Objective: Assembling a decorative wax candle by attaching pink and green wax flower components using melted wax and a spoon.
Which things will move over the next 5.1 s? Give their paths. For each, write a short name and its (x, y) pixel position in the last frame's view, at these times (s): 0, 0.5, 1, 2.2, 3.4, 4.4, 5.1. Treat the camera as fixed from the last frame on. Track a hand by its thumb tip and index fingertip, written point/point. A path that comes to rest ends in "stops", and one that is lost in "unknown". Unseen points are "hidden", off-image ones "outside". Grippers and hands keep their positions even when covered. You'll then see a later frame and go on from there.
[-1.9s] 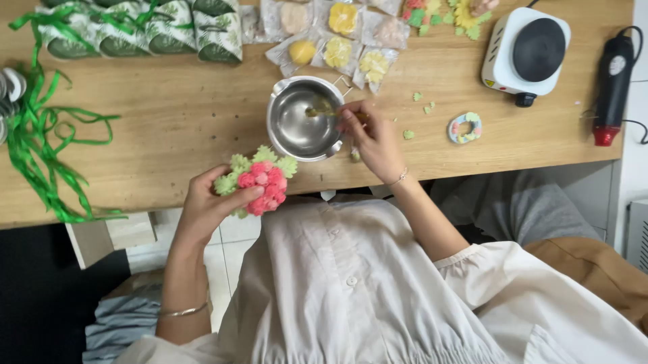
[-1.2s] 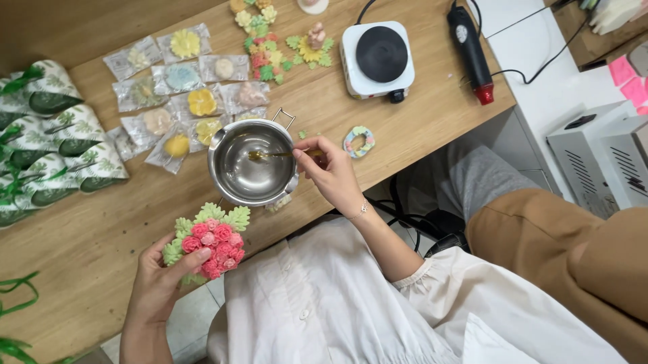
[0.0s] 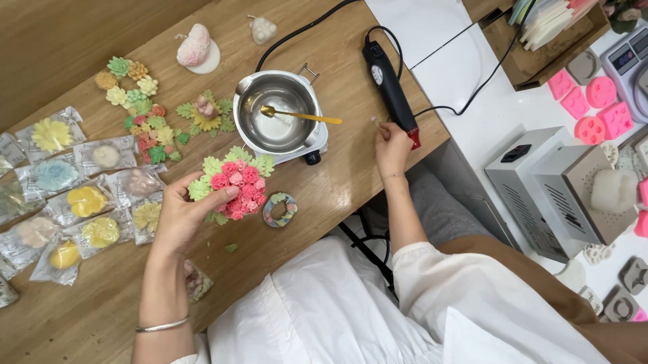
pink and green wax flower candle: (235, 186) (236, 197) (235, 203) (233, 206) stops
steel melting pot with wire handle: (275, 113) (273, 121) (271, 127) (268, 132) stops
long gold spoon: (301, 115) (301, 115) (293, 126) (306, 124) (306, 128) stops
left hand: (231, 191)/(231, 177) (234, 202)/(231, 188) (232, 210)/(230, 199) stops
right hand: (378, 130)/(380, 125) (367, 121)/(373, 123) (311, 128)/(315, 120) (313, 118)/(307, 120) (310, 123)/(310, 125) (307, 126)/(307, 130) (307, 128)/(307, 131)

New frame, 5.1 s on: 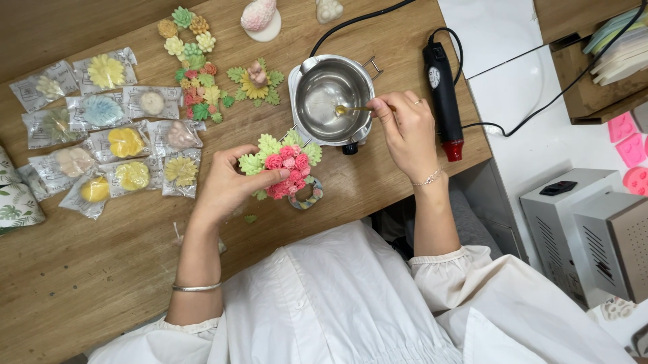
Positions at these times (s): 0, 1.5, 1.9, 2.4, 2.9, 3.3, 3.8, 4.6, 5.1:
pink and green wax flower candle: (283, 167) (283, 166) (285, 164) (290, 158) stops
long gold spoon: (363, 109) (367, 100) (373, 103) (380, 99) (383, 101) (385, 103) (380, 105) (373, 107) (374, 104)
right hand: (374, 102)/(372, 106) (382, 98)/(379, 101) (393, 93)/(386, 99) (405, 87)/(396, 95) (410, 88)/(400, 96) (412, 90)/(401, 97) (401, 94)/(393, 101) (390, 96)/(386, 101) (390, 93)/(386, 98)

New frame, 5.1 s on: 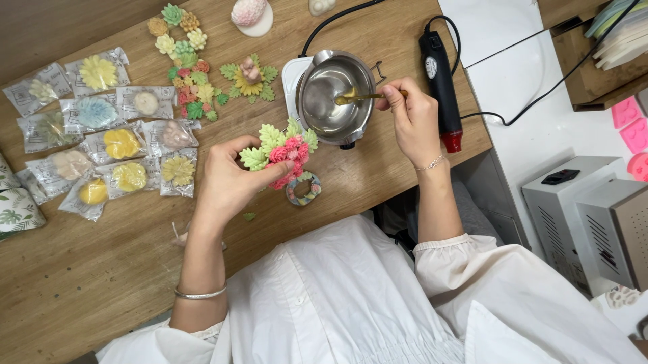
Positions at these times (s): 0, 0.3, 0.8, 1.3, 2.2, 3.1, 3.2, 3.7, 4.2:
pink and green wax flower candle: (283, 152) (279, 155) (269, 152) (211, 193) (204, 220) (178, 222) (183, 219) (187, 210) (189, 209)
steel melting pot with wire handle: (336, 97) (330, 92) (331, 85) (342, 83) stops
long gold spoon: (370, 97) (372, 95) (373, 94) (375, 111) (367, 89) stops
left hand: (287, 165)/(272, 153) (281, 162)/(273, 151) (264, 159)/(262, 145) (183, 221)/(229, 188) (159, 258)/(213, 215) (168, 230)/(170, 219) (174, 228)/(176, 216) (179, 218)/(171, 208) (178, 216)/(173, 210)
right hand: (385, 86)/(382, 91) (388, 85)/(384, 90) (390, 84)/(385, 89) (398, 99)/(392, 106) (304, 175)/(283, 160) (310, 178)/(304, 170) (319, 177)/(314, 169) (337, 183)/(333, 174) (337, 184)/(333, 176)

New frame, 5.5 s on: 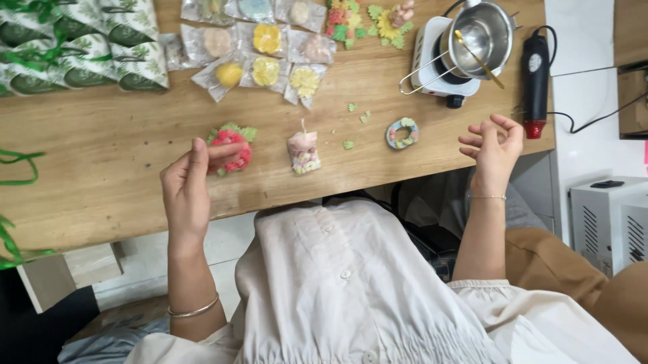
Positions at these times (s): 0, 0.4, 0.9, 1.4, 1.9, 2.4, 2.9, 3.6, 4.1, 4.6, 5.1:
steel melting pot with wire handle: (479, 39) (479, 39) (470, 47) (479, 46) (480, 48) (481, 50) (485, 52) (484, 54) (485, 52) (483, 36) (491, 23)
long gold spoon: (479, 60) (479, 60) (491, 43) (499, 68) (493, 74) (494, 79) (486, 88) (477, 96) (502, 78) (529, 58) (524, 57)
left hand: (195, 142)/(227, 148) (397, 106)/(373, 69) (418, 95)/(404, 106) (421, 97)/(408, 103) (425, 99)/(412, 104) (430, 99)/(414, 104) (438, 101)/(422, 102) (442, 102)/(425, 106) (435, 99)/(420, 100) (423, 97)/(411, 102) (427, 89)/(414, 92)
right hand: (485, 122)/(490, 118) (494, 94)/(503, 95) (507, 49)/(501, 44) (525, 74)/(508, 71) (518, 81)/(504, 78) (521, 89)/(506, 85) (514, 100)/(500, 95) (505, 106)/(491, 102) (528, 91)/(514, 85) (554, 78)/(539, 70) (549, 76)/(533, 68)

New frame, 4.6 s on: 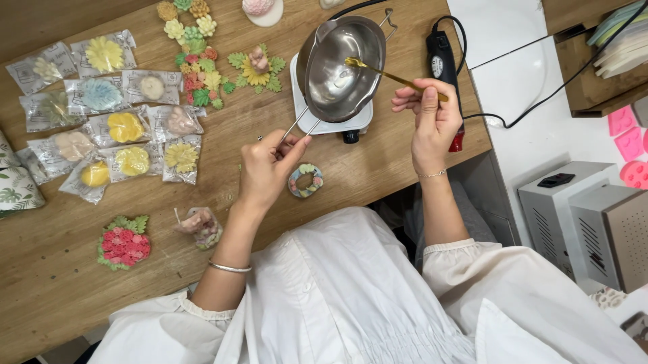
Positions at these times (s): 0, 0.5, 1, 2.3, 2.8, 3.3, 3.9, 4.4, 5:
pink and green wax flower candle: (125, 244) (125, 244) (125, 244) (125, 244) (125, 244) (125, 244) (125, 244) (125, 244) (169, 211)
steel melting pot with wire handle: (342, 69) (341, 59) (342, 64) (344, 70) (341, 71) (338, 72) (316, 77) (247, 116) (247, 116)
long gold spoon: (395, 78) (388, 79) (390, 80) (360, 108) (383, 98) (390, 97) (387, 101) (385, 93) (338, 122)
left hand: (306, 141)/(300, 146) (303, 135)/(294, 139) (305, 137)/(294, 141) (303, 133)/(286, 141) (305, 134)/(295, 138) (311, 131)/(304, 140) (307, 128)/(297, 127) (153, 204)/(132, 208) (193, 209)/(150, 189)
right hand: (429, 89)/(416, 82) (422, 89)/(409, 82) (420, 88)/(408, 83) (395, 112)/(381, 109) (419, 103)/(404, 99) (425, 103)/(411, 100) (426, 102)/(413, 100) (427, 95)/(415, 93) (383, 123)/(372, 121)

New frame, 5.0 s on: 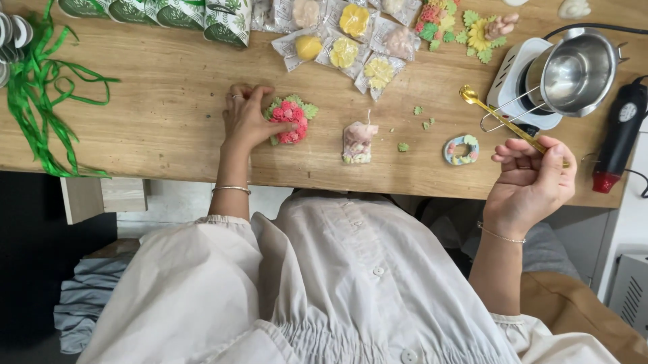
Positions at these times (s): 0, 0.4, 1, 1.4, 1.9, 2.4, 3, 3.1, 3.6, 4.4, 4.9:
pink and green wax flower candle: (289, 120) (297, 119) (296, 122) (291, 132) (287, 138) (291, 129) (318, 124) (320, 124) (322, 126) (321, 128) (321, 133)
long gold spoon: (509, 125) (515, 136) (513, 126) (514, 127) (507, 123) (471, 122) (427, 133) (426, 134) (419, 142) (471, 143) (570, 107)
left hand: (296, 131)/(268, 92) (301, 144)/(263, 114) (292, 152)/(287, 100) (291, 145)/(280, 114) (289, 147)/(282, 112) (283, 126)/(290, 105) (306, 128)/(309, 92) (308, 128)/(309, 89) (308, 130)/(308, 93) (306, 128)/(307, 95) (304, 133)/(298, 96)
right hand: (562, 148)/(547, 141) (562, 159)/(546, 151) (566, 149)/(549, 141) (568, 151)/(551, 143) (561, 145)/(545, 138) (530, 134)/(508, 132) (491, 138)/(467, 140) (490, 139)/(466, 141) (475, 150)/(455, 146) (528, 170)/(508, 159) (608, 109)/(598, 108)

